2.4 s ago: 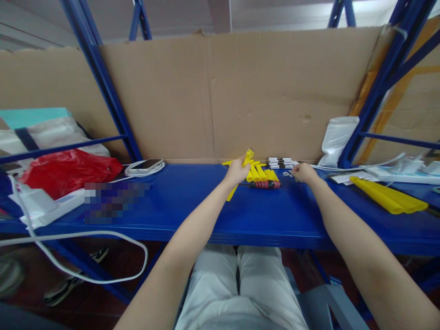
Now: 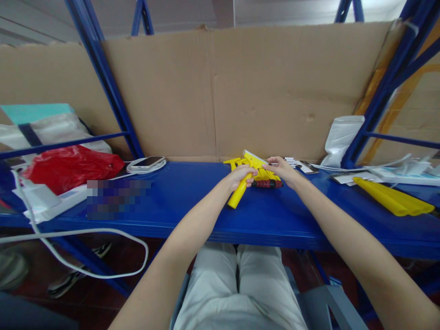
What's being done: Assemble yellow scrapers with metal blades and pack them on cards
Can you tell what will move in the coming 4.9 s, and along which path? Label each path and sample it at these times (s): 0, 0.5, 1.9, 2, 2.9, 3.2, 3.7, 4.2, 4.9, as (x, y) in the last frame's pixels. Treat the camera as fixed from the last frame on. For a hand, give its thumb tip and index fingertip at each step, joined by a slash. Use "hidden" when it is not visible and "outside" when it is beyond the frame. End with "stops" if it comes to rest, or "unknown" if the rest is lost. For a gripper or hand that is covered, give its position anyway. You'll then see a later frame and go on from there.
red and black screwdriver: (267, 183) (263, 183) (283, 154) stops
left hand: (259, 172)/(256, 168) (253, 169)/(250, 166) (248, 171)/(246, 167) stops
right hand: (260, 165)/(266, 162) (267, 189)/(269, 186) (301, 136)/(303, 146) (301, 136)/(303, 146) (292, 141)/(294, 145) (287, 144)/(289, 146) (291, 146)/(294, 145) (293, 139)/(297, 143) (300, 136)/(302, 148)

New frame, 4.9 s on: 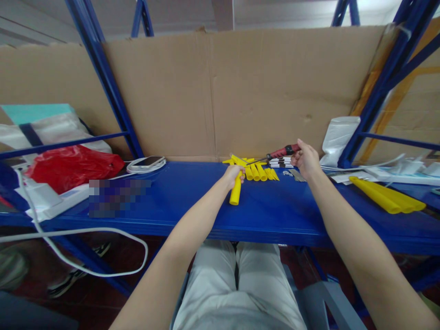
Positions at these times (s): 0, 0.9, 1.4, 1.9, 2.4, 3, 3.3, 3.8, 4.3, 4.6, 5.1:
right hand: (297, 136)/(300, 148) (300, 136)/(297, 147) (298, 136)/(299, 147) (297, 137)/(298, 147) (301, 135)/(300, 148) (300, 136)/(302, 149) (301, 135)/(298, 147) (297, 136)/(299, 147) (293, 139)/(298, 149) stops

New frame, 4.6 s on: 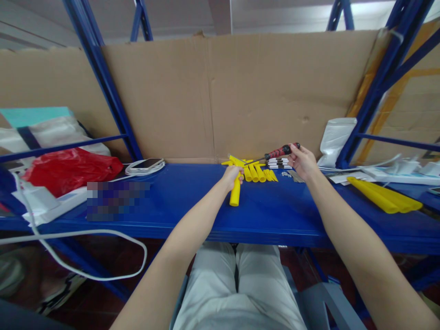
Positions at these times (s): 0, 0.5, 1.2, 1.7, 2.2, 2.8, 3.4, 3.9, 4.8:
red and black screwdriver: (276, 153) (276, 155) (278, 152) (276, 162) (257, 180) stops
left hand: (245, 171)/(242, 167) (245, 171)/(243, 168) (245, 171)/(243, 167) (245, 170)/(243, 166) (245, 170)/(242, 166) (247, 172)/(245, 169) (248, 180)/(251, 167) stops
right hand: (288, 143)/(292, 147) (290, 141)/(294, 150) (292, 139)/(297, 149) (284, 143)/(292, 154) (262, 181)/(269, 179) (261, 184)/(268, 181) (281, 171)/(281, 173) (292, 178)/(285, 175) (281, 179)/(279, 182)

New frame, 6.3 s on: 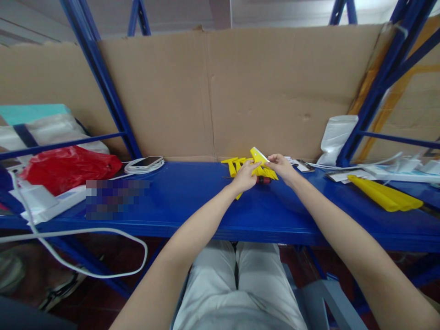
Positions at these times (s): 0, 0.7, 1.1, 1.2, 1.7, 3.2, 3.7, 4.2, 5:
yellow plastic scraper: (252, 170) (253, 169) (254, 165) (253, 165) (238, 168) (249, 182) (249, 182) (248, 181) (244, 177)
left hand: (253, 175)/(261, 163) (252, 174)/(262, 162) (249, 177)/(263, 164) (249, 176)/(263, 164) (240, 172)/(247, 152) (256, 181)/(257, 158) (258, 182)/(260, 160) (257, 182)/(260, 160) (251, 171)/(242, 156)
right hand: (263, 163)/(269, 160) (263, 162)/(268, 159) (262, 163)/(267, 159) (262, 164)/(267, 160) (290, 167)/(287, 165) (269, 160)/(269, 161) (264, 162)/(264, 164) (264, 161)/(265, 157) (261, 173)/(260, 171)

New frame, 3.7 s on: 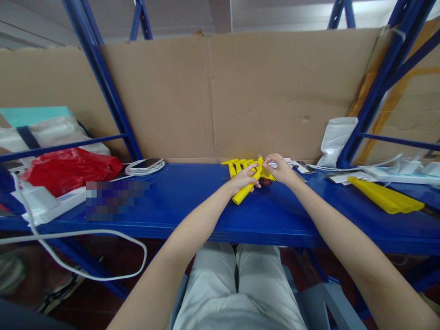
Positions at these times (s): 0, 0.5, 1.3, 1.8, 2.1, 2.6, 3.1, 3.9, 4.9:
yellow plastic scraper: (250, 183) (248, 183) (244, 178) stops
red and black screwdriver: (264, 182) (264, 182) (264, 182) (256, 181) (256, 182) (260, 171) (283, 158) (285, 153) (278, 149)
left hand: (258, 183)/(260, 161) (257, 183)/(261, 161) (251, 173)/(242, 158) (248, 175)/(240, 160) (249, 175)/(240, 161) (249, 174)/(243, 160) (249, 175)/(242, 161) (255, 175)/(248, 160) (250, 175)/(243, 158)
right hand: (264, 163)/(264, 165) (264, 163)/(265, 158) (261, 175)/(260, 173) (265, 185)/(260, 176) (262, 186)/(259, 174) (267, 165)/(267, 166) (299, 143)/(303, 149) (304, 140)/(307, 148) (300, 134)/(296, 143)

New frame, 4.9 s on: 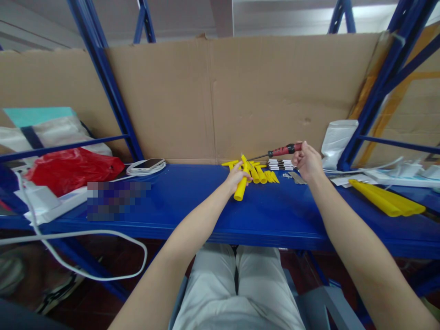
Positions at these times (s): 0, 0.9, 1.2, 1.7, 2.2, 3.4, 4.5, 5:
right hand: (300, 136)/(297, 145) (298, 138)/(297, 148) (298, 137)/(299, 149) (298, 138)/(297, 148) (302, 136)/(297, 148) (298, 138)/(297, 148) (290, 143)/(296, 150) (292, 144)/(300, 154)

